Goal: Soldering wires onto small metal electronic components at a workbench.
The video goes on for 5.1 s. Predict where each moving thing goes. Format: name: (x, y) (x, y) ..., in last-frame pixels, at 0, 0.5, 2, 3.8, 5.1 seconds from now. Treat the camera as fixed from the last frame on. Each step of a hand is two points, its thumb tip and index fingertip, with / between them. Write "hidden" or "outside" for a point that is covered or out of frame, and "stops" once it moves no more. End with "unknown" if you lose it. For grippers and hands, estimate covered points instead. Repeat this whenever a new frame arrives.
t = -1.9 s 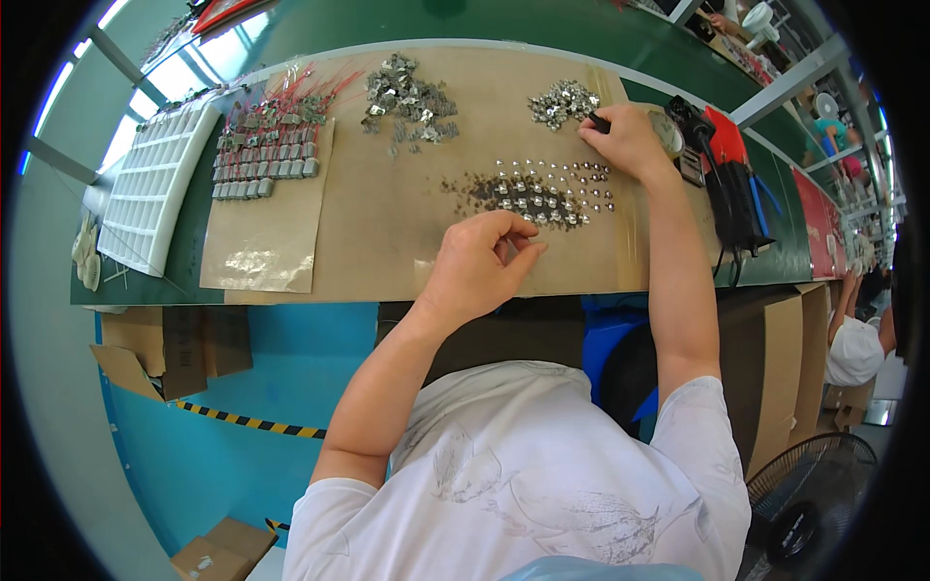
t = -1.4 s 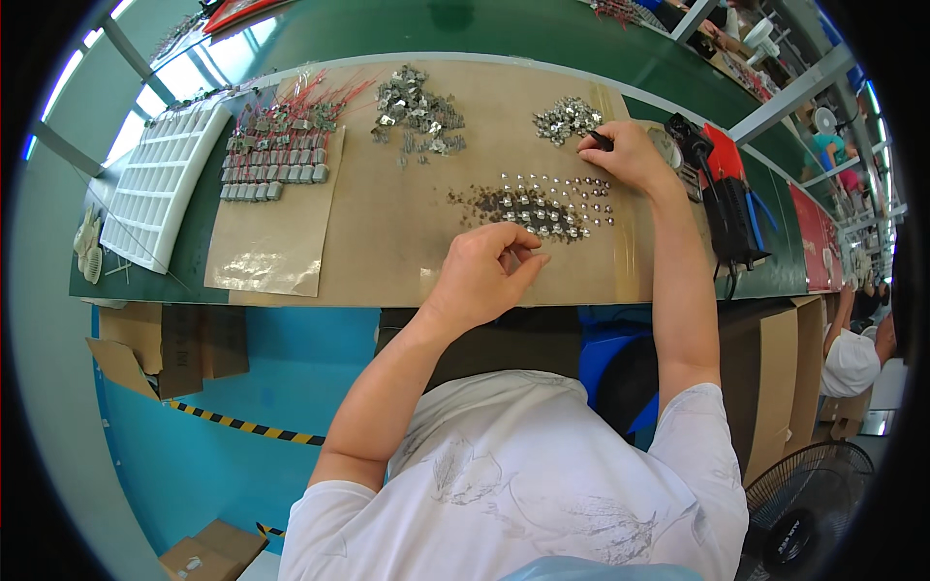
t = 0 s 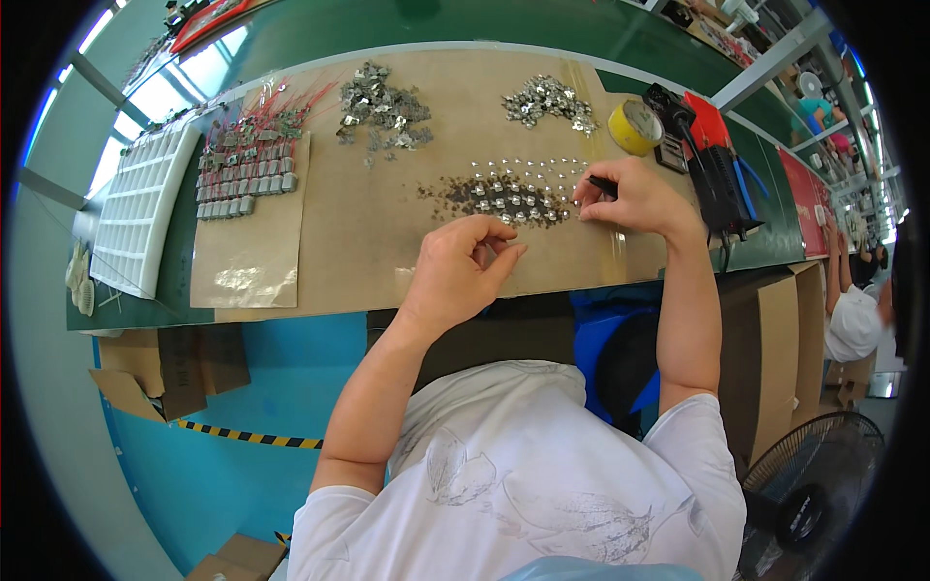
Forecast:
black tweezers: (603, 184) (598, 101) (579, 241) hidden hidden
small metal contact: hidden hidden (532, 223) (525, 260) (529, 264)
left hand: (516, 249)/(507, 237) (516, 246)/(507, 235) (519, 248)/(513, 225) (515, 261)/(506, 253) (513, 262)/(518, 256)
right hand: (586, 214)/(581, 199) (591, 109)/(598, 109) (547, 236)/(535, 206) unknown

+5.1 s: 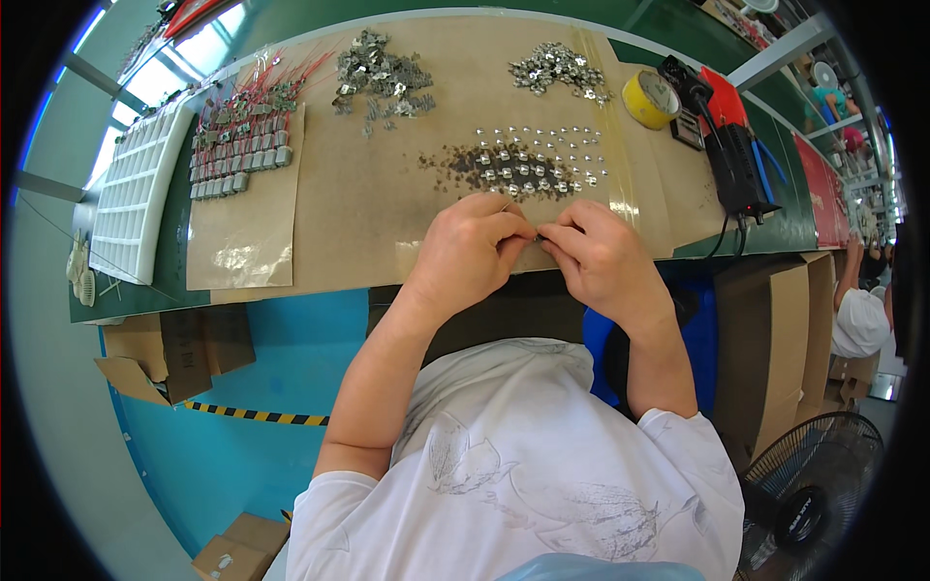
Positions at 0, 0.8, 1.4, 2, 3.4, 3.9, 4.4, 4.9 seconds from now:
small metal contact: (538, 238) (594, 205) (610, 180) (617, 191) (610, 189) (592, 190) stops
right hand: (553, 246)/(548, 235) (606, 214)/(603, 204) (627, 204)/(617, 185) (629, 202)/(622, 184) (619, 200)/(618, 187) (604, 204)/(601, 190) (618, 204)/(617, 192) (606, 205)/(605, 193)

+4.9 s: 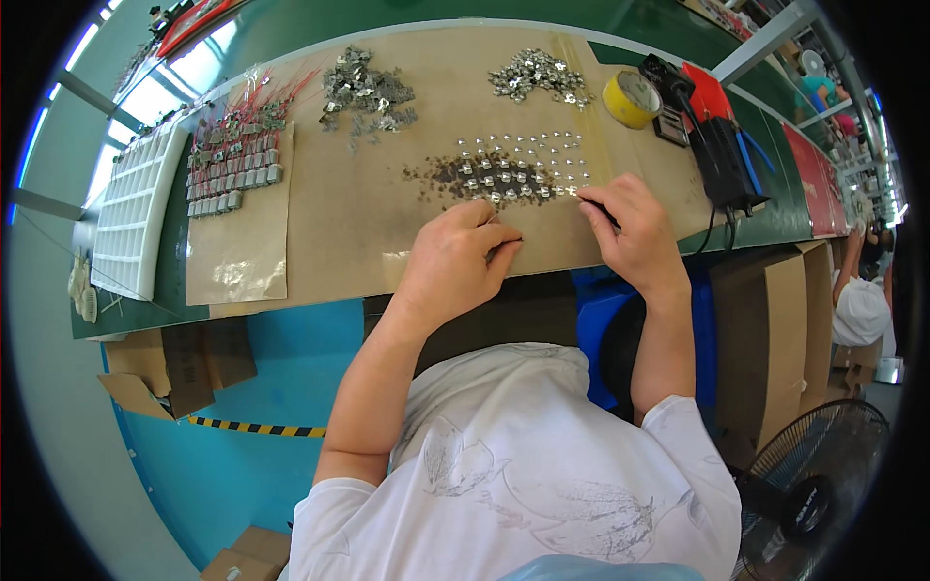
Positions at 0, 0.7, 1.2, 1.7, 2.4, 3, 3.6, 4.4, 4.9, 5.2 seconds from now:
black tweezers: (604, 214) (595, 145) (586, 102) (647, 145) stops
black soldering iron: (682, 97) (682, 97) (682, 97) (685, 100) (687, 102) (680, 152) (614, 159) (629, 151) (599, 165) (592, 163)
small motor with red wires and circuit board: (235, 199) (235, 199) (235, 199) (235, 199) (235, 199) (238, 197) (271, 210) (339, 235) (400, 224) (400, 224)
thin solder wire: hidden hidden hidden hidden hidden hidden hidden hidden (463, 126) (479, 139)
left hand: (514, 243)/(515, 236) (509, 227)/(501, 227) (506, 214)/(499, 215) (506, 212)/(502, 190) (396, 192)/(383, 143) (253, 194)/(234, 198) (247, 195)/(234, 199) (341, 238)/(338, 213) (442, 118)/(437, 117) (460, 143)/(449, 145)
right hand: (590, 206)/(587, 195) (524, 236)/(519, 212) (558, 113)/(557, 74) (623, 139)/(640, 109) (704, 111)/(695, 103) (658, 126)/(674, 126) (597, 136)/(601, 118) (631, 145)/(615, 126) (621, 150)/(591, 147) (619, 150)/(586, 151)

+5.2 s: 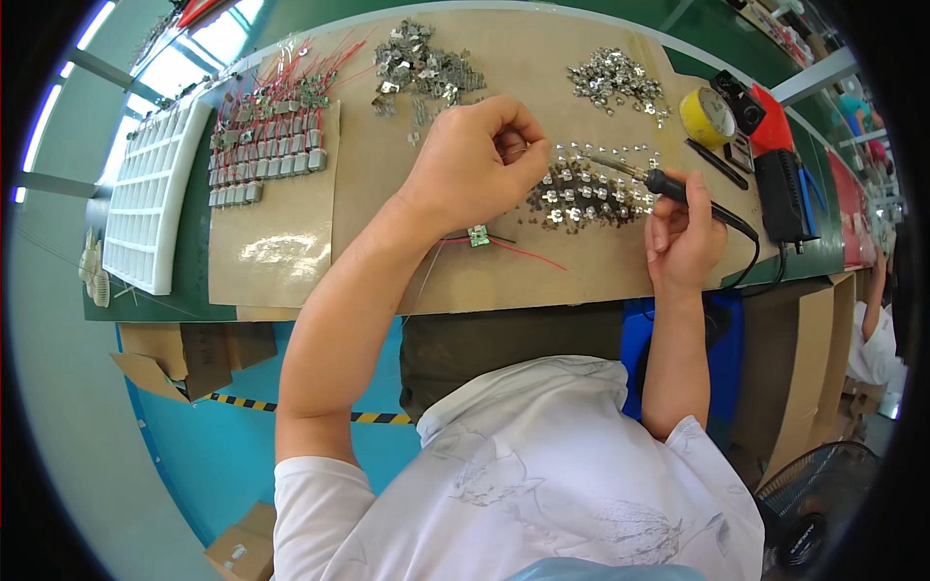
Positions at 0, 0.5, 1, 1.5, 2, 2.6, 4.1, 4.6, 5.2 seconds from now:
black soldering iron: (674, 189) (671, 187) (671, 186) (679, 183) (707, 182) (704, 194) (724, 196) (711, 200) (547, 170)
thin solder wire: (561, 147) (564, 151) (564, 150) (556, 142) hidden hidden hidden hidden (470, 121)
left hand: (539, 149)/(527, 148) (539, 154)/(528, 151) (537, 152)/(530, 152) (532, 147)/(520, 146) (482, 94)/(479, 100) (423, 134)/(407, 124) (427, 149)/(430, 143) (498, 180)/(497, 168) (451, 115)/(442, 115)
right hand: (698, 177)/(663, 171) (698, 176)/(663, 171) (696, 172)/(660, 169) (698, 172)/(668, 164) (690, 151)/(696, 131) (684, 173)/(688, 152) (670, 174)/(684, 158) (691, 169)/(695, 155) (541, 171)/(529, 148)

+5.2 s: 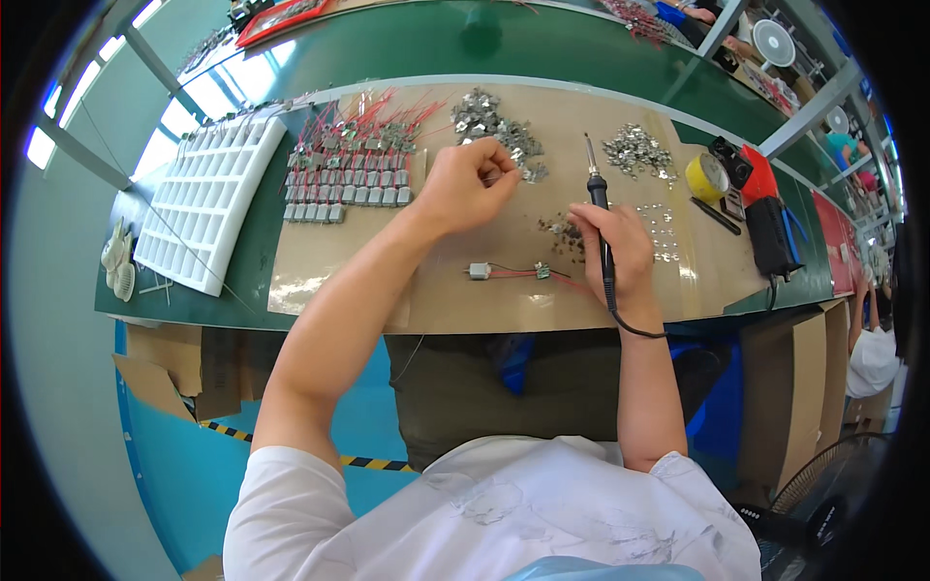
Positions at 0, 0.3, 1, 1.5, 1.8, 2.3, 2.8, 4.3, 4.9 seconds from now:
black soldering iron: (602, 218) (578, 222) (633, 233) (624, 275) (623, 269) (621, 273) (632, 279) (622, 274) (588, 274)
thin solder wire: (529, 182) (527, 192) (543, 206) (543, 222) (544, 224) (546, 227) hidden (547, 230) hidden
left hand: (515, 175)/(506, 175) (513, 191)/(505, 189) (523, 206)/(515, 203) (524, 221)/(515, 218) (527, 222)/(517, 218) (529, 226)/(521, 223) (540, 234)/(535, 231) (532, 228)/(525, 223) (524, 180)/(522, 181)
right hand: (584, 224)/(580, 204) (562, 232)/(555, 212) (616, 237)/(628, 201) (613, 263)/(610, 251) (612, 258)/(609, 245) (610, 261)/(608, 251) (624, 267)/(620, 258) (610, 259)/(608, 249) (566, 277)/(565, 256)

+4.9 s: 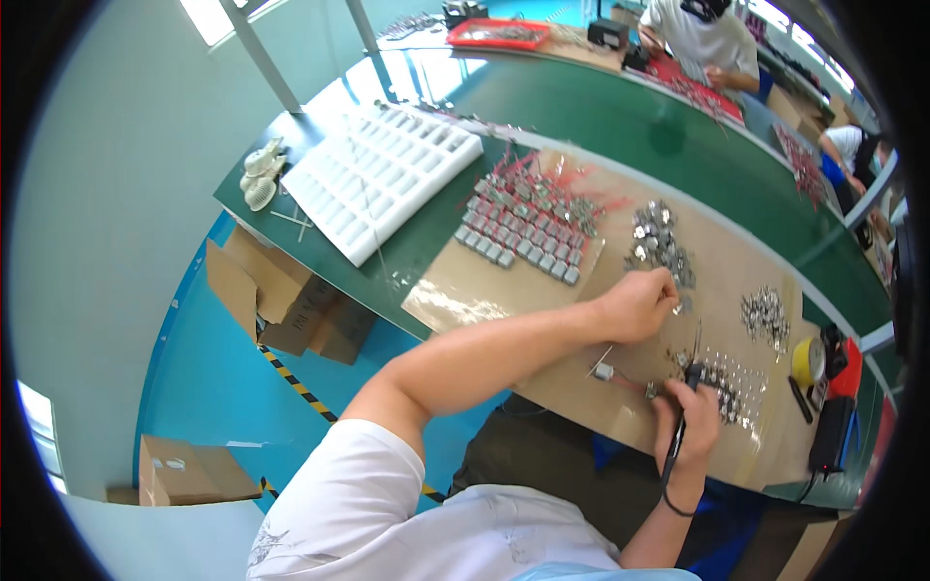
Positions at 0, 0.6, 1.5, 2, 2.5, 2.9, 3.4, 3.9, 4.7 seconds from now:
black soldering iron: (684, 407) (675, 395) (685, 394) (700, 364) (719, 394) (710, 415) stops
left hand: (671, 299)/(668, 299) (643, 386)/(646, 365) (661, 349)/(654, 342) (656, 348)/(654, 339) (657, 347)/(653, 340) stops
right hand: (666, 401)/(676, 384) (661, 390)/(669, 373) (663, 386)/(679, 372) (686, 356)/(694, 334) (702, 385)/(724, 363) (701, 399)/(709, 387) stops

